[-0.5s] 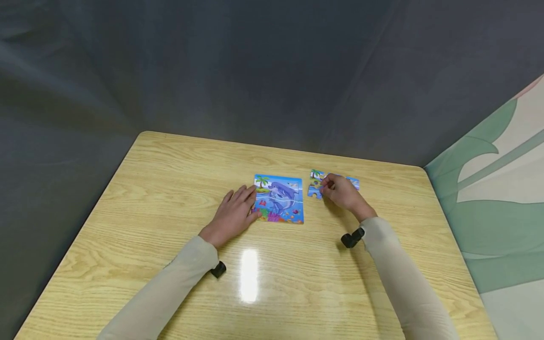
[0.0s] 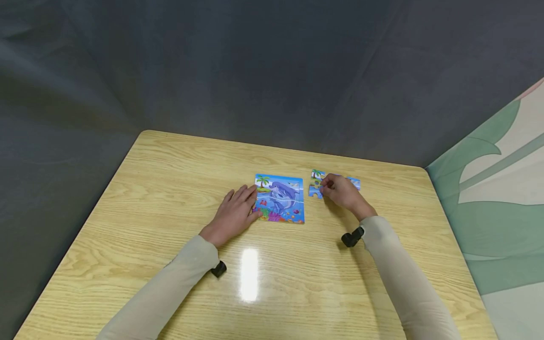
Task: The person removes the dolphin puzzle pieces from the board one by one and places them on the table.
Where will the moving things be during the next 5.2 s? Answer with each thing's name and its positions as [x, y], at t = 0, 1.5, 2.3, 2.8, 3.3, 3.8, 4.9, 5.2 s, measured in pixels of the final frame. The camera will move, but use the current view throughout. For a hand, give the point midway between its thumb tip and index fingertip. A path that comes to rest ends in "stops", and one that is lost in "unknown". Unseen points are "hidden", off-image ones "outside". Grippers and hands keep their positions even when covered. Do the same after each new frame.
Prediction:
right hand: [327, 188] [293, 195] [282, 194] [281, 194] [282, 195] [283, 195] [287, 197] [291, 196]

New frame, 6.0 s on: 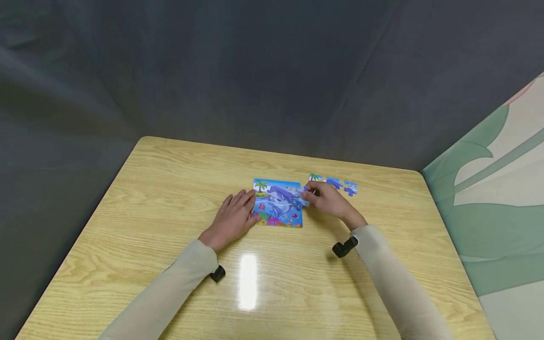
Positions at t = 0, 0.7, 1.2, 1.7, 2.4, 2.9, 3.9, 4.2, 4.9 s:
dolphin face puzzle piece: [300, 198] [315, 198] [326, 200] [333, 203] [330, 200] stops
right hand: [310, 197] [325, 194] [336, 196] [340, 200] [339, 199] [339, 199] [339, 197] [332, 195] [303, 200]

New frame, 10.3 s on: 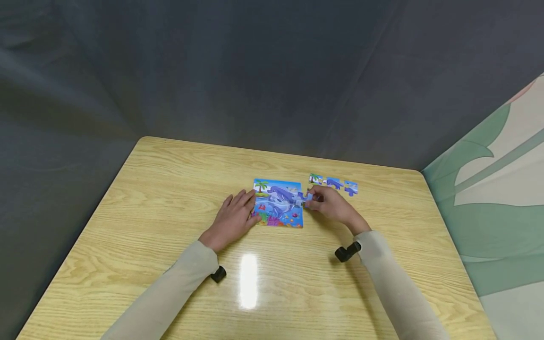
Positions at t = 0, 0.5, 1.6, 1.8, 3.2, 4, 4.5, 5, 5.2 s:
dolphin tail puzzle piece: [303, 198] [312, 199] [342, 198] [345, 198] [351, 201] stops
right hand: [313, 204] [322, 203] [347, 203] [351, 203] [360, 208] [360, 205] stops

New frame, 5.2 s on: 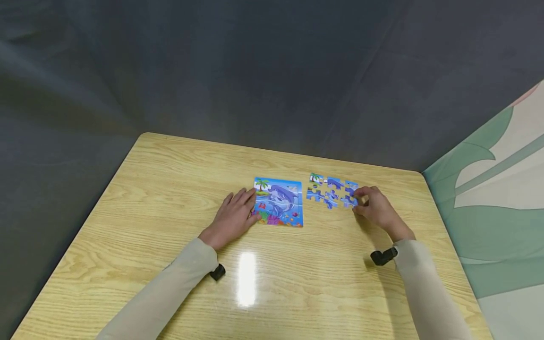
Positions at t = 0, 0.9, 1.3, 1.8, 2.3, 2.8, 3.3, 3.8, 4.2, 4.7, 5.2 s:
right hand: [359, 202] [318, 203] [296, 203] [272, 207] [270, 208] [270, 209] [269, 210] [269, 209] stops

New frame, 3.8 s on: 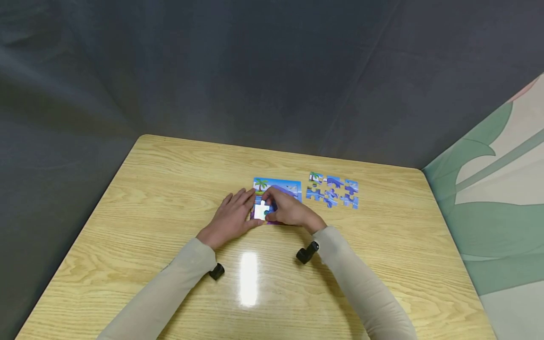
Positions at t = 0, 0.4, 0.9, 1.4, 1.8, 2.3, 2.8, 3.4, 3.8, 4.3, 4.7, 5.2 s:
red fish and green coral puzzle piece: [261, 210] [262, 210] [262, 208] [263, 208] [269, 207] [282, 205] [293, 205] [305, 205] [311, 207] stops
right hand: [269, 209] [270, 208] [271, 207] [273, 207] [278, 205] [291, 203] [303, 202] [316, 202] [322, 204] [326, 207] stops

